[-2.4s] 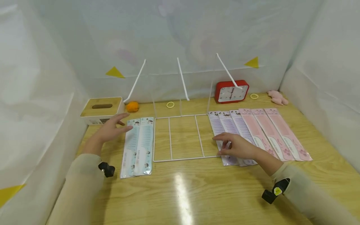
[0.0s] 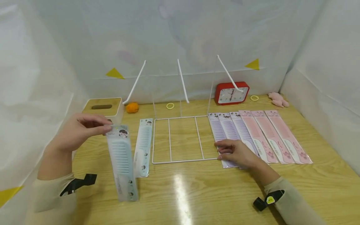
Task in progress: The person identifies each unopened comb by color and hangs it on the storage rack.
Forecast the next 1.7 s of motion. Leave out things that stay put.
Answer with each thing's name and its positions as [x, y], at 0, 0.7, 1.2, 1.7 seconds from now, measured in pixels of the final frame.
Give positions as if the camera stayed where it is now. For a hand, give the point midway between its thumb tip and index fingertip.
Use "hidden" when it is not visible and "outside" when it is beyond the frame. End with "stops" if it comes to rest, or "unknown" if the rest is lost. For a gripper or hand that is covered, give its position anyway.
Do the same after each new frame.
light blue packaged comb: [123, 164] [133, 137] [142, 117] [150, 94]
left hand: [112, 127] [118, 102] [130, 84] [138, 71]

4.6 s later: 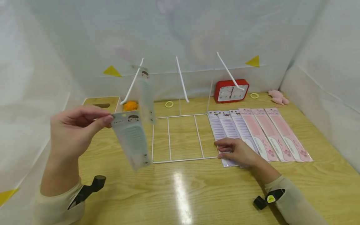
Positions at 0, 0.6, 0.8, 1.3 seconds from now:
light blue packaged comb: [133, 141] [135, 131] [140, 119] [144, 97]
left hand: [110, 119] [114, 99] [121, 88] [131, 70]

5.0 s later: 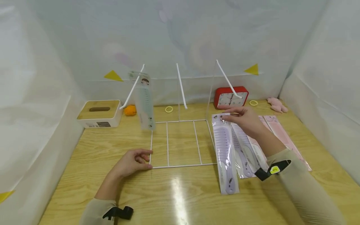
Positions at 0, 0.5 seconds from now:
right hand: [222, 114] [229, 125]

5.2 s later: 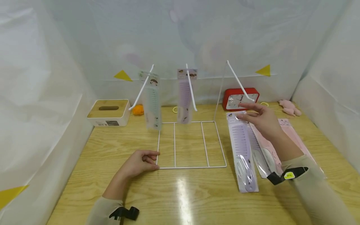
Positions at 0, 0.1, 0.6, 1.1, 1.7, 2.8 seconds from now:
purple packaged comb: [241, 150] [241, 152] [240, 157] [214, 154] [200, 143] [188, 104]
right hand: [240, 111] [242, 113] [249, 124] [220, 123] [205, 108] [193, 74]

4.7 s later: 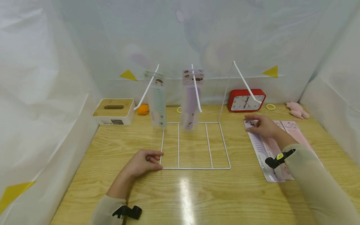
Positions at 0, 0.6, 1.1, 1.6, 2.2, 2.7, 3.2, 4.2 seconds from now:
purple packaged comb: [260, 150] [261, 156] [251, 151] [247, 142] [223, 148] [205, 137] [202, 135] [190, 104]
right hand: [247, 123] [247, 118] [255, 111] [261, 118] [224, 120] [206, 110] [200, 105] [197, 80]

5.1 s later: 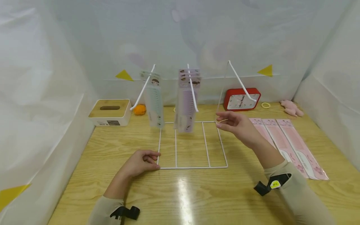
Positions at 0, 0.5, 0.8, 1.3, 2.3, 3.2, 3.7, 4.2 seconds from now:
pink packaged comb: [263, 134] [263, 134] [263, 134] [267, 146] [268, 152] [257, 142] [247, 138] [244, 133]
right hand: [219, 120] [237, 123] [248, 121] [252, 121] [259, 116] [271, 119] [271, 103] [261, 96]

